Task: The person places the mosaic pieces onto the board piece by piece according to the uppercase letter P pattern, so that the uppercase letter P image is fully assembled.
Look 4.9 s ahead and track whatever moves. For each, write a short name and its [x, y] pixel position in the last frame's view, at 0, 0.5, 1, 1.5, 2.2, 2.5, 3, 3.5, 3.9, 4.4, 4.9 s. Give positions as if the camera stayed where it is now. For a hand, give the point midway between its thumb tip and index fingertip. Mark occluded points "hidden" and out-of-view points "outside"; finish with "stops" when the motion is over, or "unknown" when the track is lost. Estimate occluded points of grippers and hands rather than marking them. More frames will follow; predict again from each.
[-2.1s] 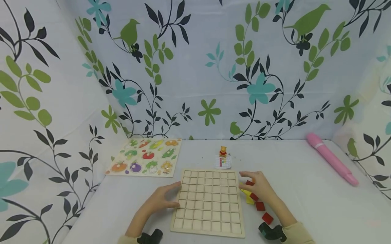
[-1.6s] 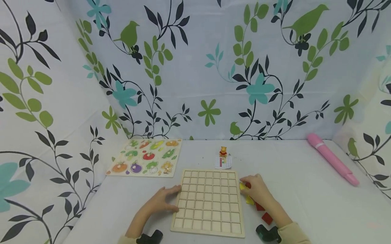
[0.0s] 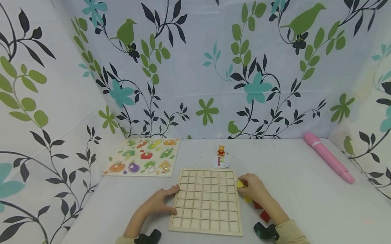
yellow square mosaic tile: [240, 184] [238, 182] [233, 182] [225, 182] [219, 178] [217, 180] stops
right hand: [234, 183] [233, 182] [228, 183] [220, 182] [215, 179] [213, 180] [211, 180] [212, 182] [211, 183] [211, 183] [212, 180]

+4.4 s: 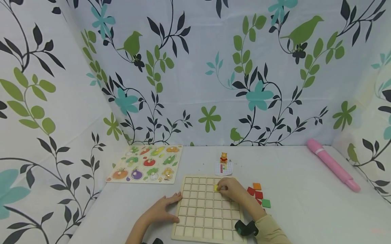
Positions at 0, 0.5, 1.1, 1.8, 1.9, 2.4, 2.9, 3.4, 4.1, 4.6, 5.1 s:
orange square mosaic tile: [257, 186] [257, 186] [257, 186] [257, 186] [257, 186] [257, 186] [257, 186] [256, 186] [257, 185] [254, 179] [246, 178]
right hand: [214, 190] [215, 186] [229, 176] [245, 179] [246, 179] [248, 181] [252, 184] [253, 186] [253, 185] [249, 179] [241, 177]

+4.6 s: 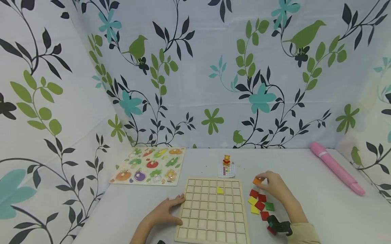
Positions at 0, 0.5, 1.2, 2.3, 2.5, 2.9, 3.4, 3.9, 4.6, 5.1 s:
orange square mosaic tile: [257, 181] [249, 180] [233, 181] [213, 189] stops
right hand: [252, 181] [244, 179] [228, 181] [208, 188] [208, 189] [208, 189] [209, 189] [220, 178] [236, 181] [240, 181]

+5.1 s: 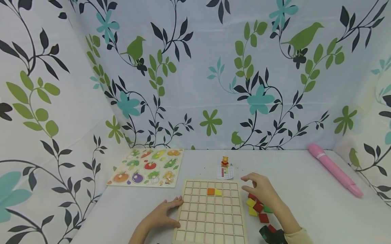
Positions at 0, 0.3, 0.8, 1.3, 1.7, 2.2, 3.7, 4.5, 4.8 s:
red square mosaic tile: [252, 197] [252, 197] [252, 197] [252, 197] [252, 195] [252, 195] [245, 187] [240, 187] [236, 186]
right hand: [238, 183] [241, 184] [244, 188] [245, 191] [247, 195] [247, 195] [239, 186] [234, 186] [231, 186]

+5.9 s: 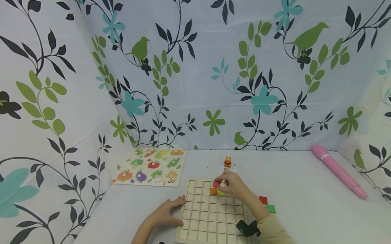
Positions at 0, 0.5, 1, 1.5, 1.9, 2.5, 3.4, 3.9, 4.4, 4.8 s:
red square mosaic tile: [216, 184] [208, 186] [206, 191] stops
right hand: [212, 184] [204, 186] [202, 190] [202, 190] [202, 190] [203, 190] [235, 173] [248, 186] [251, 195] [253, 199]

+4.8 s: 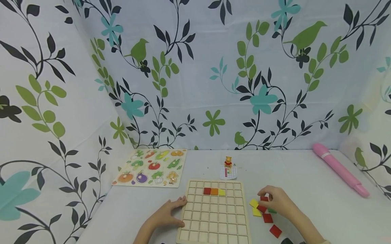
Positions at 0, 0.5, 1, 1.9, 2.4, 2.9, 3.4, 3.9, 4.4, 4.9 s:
red square mosaic tile: [261, 208] [261, 207] [261, 206] [261, 206] [262, 204] [256, 198] [235, 191] [214, 193] [207, 195] [206, 198]
right hand: [254, 199] [256, 208] [256, 207] [257, 208] [256, 206] [250, 198] [231, 193] [210, 194] [204, 196] [203, 198]

